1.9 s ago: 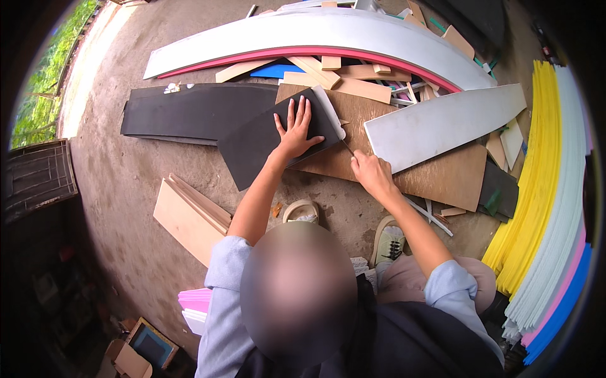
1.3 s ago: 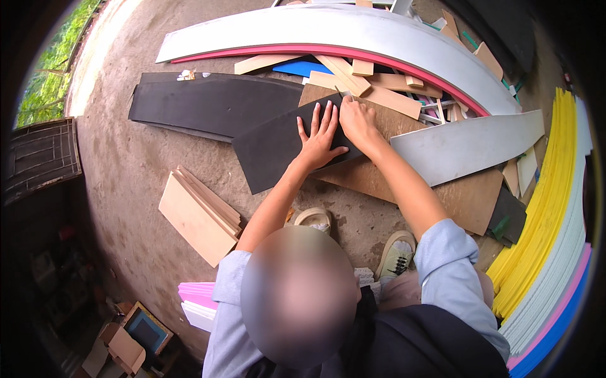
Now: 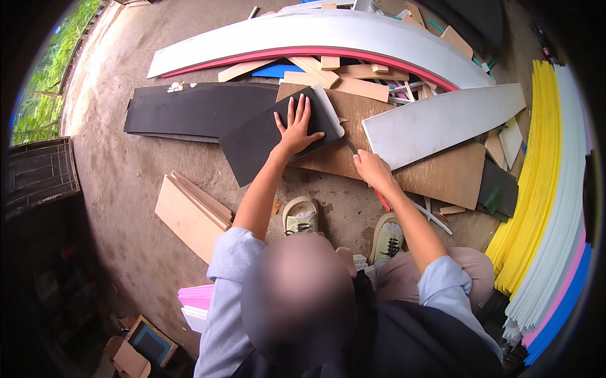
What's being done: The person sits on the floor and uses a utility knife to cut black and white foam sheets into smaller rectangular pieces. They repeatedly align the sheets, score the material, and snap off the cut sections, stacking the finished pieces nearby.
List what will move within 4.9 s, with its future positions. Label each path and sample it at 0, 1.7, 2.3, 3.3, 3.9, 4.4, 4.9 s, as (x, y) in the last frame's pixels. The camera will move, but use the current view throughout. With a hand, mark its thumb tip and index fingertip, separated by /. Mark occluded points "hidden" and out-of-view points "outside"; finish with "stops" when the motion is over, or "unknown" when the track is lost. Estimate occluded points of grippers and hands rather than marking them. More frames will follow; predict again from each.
red utility knife: (371, 181) (347, 123) (408, 90) (386, 145) (362, 150) (357, 142) (358, 144)
black rectangular foam piece: (276, 137) (277, 141) (226, 124) (237, 122) stops
white rectangular foam piece: (329, 111) (327, 108) (329, 85) (287, 156) (282, 164) stops
left hand: (323, 137)/(308, 99) (339, 134)/(310, 101) (275, 110)/(263, 79) (304, 144)/(307, 123) (332, 129)/(331, 118) stops
right hand: (357, 153)/(361, 157) (328, 110)/(337, 107) (385, 72)/(401, 71) (373, 130)/(381, 122) (356, 145)/(365, 138) (354, 143)/(359, 136) (352, 140)/(357, 132)

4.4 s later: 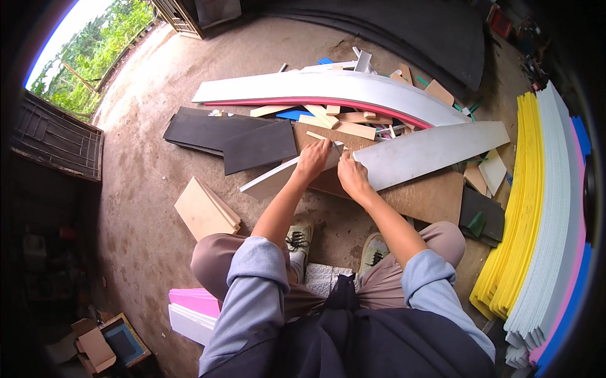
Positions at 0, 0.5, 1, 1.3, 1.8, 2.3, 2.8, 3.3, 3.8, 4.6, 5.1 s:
red utility knife: (347, 164) (347, 164) (345, 164) (352, 180) (352, 185) (349, 191) (351, 192) (356, 199) (347, 194) (422, 146) (405, 141)
white rectangular foam piece: (289, 174) (289, 173) (289, 174) (291, 175) (291, 172) (288, 170) (292, 173) (293, 172) (291, 172) (324, 136) (334, 147)
left hand: (329, 151)/(327, 146) (329, 150)/(327, 143) (330, 151)/(327, 145) (329, 155)/(329, 149) (328, 152)/(325, 146) (334, 152)/(327, 142) (336, 157)/(330, 150) (336, 159)/(332, 154) (335, 158)/(329, 152) (323, 91)/(316, 82) (347, 108)/(338, 97)
right hand: (344, 164)/(348, 160) (343, 162)/(347, 157) (342, 162)/(345, 159) (343, 159)/(345, 160) (339, 160)/(343, 165) (336, 166)/(338, 169) (339, 171)/(339, 172) (340, 177)/(340, 174) (339, 183)/(342, 185) (397, 131)/(405, 127) (384, 121)/(386, 120)

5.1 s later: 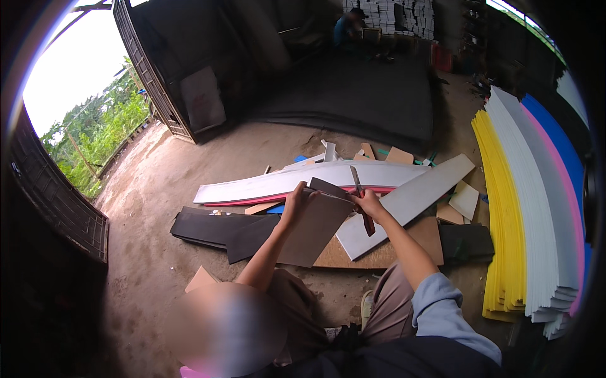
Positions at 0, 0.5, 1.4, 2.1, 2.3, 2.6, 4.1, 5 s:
red utility knife: (365, 205) (370, 216) (359, 224) stops
black rectangular foam piece: (252, 239) (252, 239) (252, 239) (252, 239) (256, 239) (244, 237) (286, 239) (289, 238)
white rectangular foam piece: (312, 225) (303, 222) (299, 233) (327, 239) (329, 240) (312, 249) stops
short white foam strip: (329, 187) (350, 214) (354, 210) stops
left hand: (315, 193)/(308, 185) (271, 201)/(267, 197) (256, 213)/(256, 212) (265, 258)/(264, 263) (266, 251)/(264, 261) (238, 252)/(236, 257) (275, 254)/(262, 249) (277, 255)/(265, 250)
right hand: (347, 196)/(349, 194) (361, 215)/(366, 206) (308, 217)/(311, 214) (334, 218)/(336, 220) (336, 218)/(337, 221) (321, 228)/(323, 230) (311, 243)/(311, 241) (312, 244)/(311, 242)

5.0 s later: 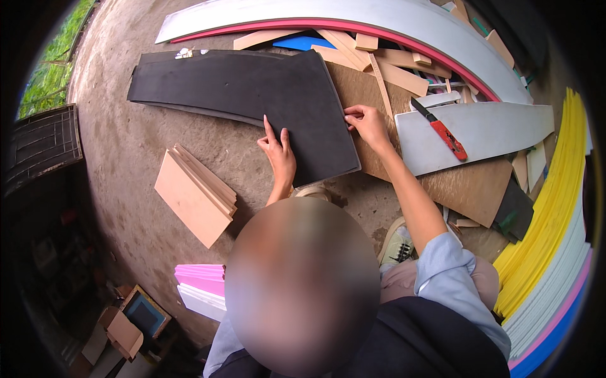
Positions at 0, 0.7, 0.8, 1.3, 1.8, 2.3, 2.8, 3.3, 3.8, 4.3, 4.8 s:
red utility knife: (442, 132) (442, 132) (442, 132) (442, 132) (442, 132) (442, 132) (440, 128) (340, 83) (346, 94) (382, 204) (363, 110)
left hand: (284, 130)/(263, 118) (286, 131)/(264, 118) (286, 131)/(264, 119) (284, 130)/(263, 119) (287, 130)/(265, 118) (289, 129)/(260, 119) (330, 134)/(303, 77) (336, 136)/(310, 79) stops
right hand: (346, 118)/(346, 112) (347, 117)/(345, 112) (347, 117)/(345, 113) (347, 116)/(346, 112) (347, 116)/(346, 112) (359, 113)/(360, 107) (430, 123)/(434, 108) (327, 71)/(335, 68) (326, 67)/(333, 67) (369, 183)/(374, 183) (347, 84)/(354, 83)

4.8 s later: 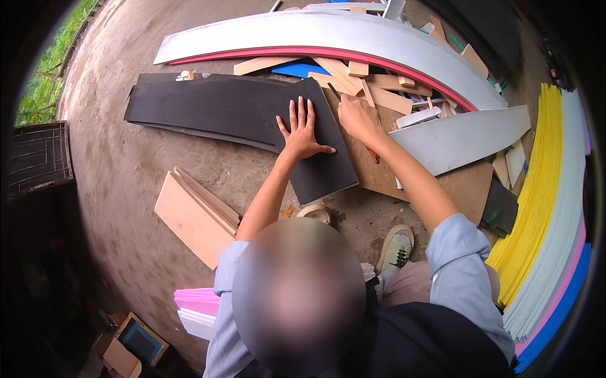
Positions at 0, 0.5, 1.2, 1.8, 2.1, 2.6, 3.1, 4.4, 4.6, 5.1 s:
red utility knife: (360, 130) (343, 116) (384, 231) (346, 130) (347, 129) (426, 102) (473, 150) (436, 186) stops
black rectangular foam piece: (313, 142) (313, 143) (312, 139) (312, 141) (307, 140) (282, 130) (279, 124) stops
white rectangular foam piece: hidden hidden hidden hidden (339, 139) (370, 99) (418, 156) (375, 168) (381, 168) (383, 178)
left hand: (333, 154)/(307, 101) (335, 154)/(310, 101) (330, 151)/(304, 100) (337, 154)/(311, 104) (342, 143)/(303, 102) (312, 108)/(272, 72) (417, 111)/(407, 79) (406, 124)/(403, 107) (413, 138)/(411, 122) (421, 143)/(418, 125)
right hand: (343, 108)/(349, 107) (326, 98)/(329, 101) (372, 216)/(375, 214) (330, 115)/(338, 115) (326, 113)/(338, 114) (401, 84)/(415, 81) (464, 126)/(470, 113) (422, 152)/(431, 142) (425, 147)/(431, 138) (422, 149)/(420, 147)

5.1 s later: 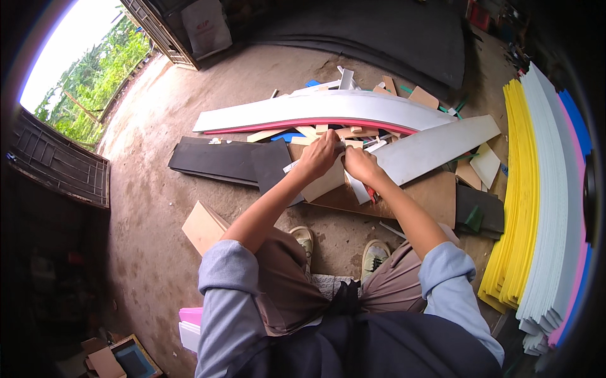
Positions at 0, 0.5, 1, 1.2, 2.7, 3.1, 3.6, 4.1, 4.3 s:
red utility knife: (363, 176) (363, 181) (361, 183) (361, 184) (364, 201) (360, 209) (365, 212) (403, 150) (383, 142)
white rectangular foam piece: (320, 176) (319, 173) (316, 171) (317, 171) (313, 169) (313, 167) (312, 168) (303, 153) (300, 159)
left hand: (338, 149)/(333, 140) (340, 142)/(340, 133) (337, 138)/(336, 134) (342, 145)/(342, 141) (342, 146)/(338, 139) (343, 147)/(337, 140) (340, 147)/(334, 139) (273, 121)/(269, 116) (254, 129)/(252, 124)
right hand: (348, 157)/(351, 159) (349, 160)/(354, 161) (344, 160)/(350, 162) (344, 160)/(347, 162) (350, 181)/(353, 185) (348, 188)/(349, 191) (354, 193)/(357, 195) (387, 133)/(391, 137) (363, 134)/(369, 129)

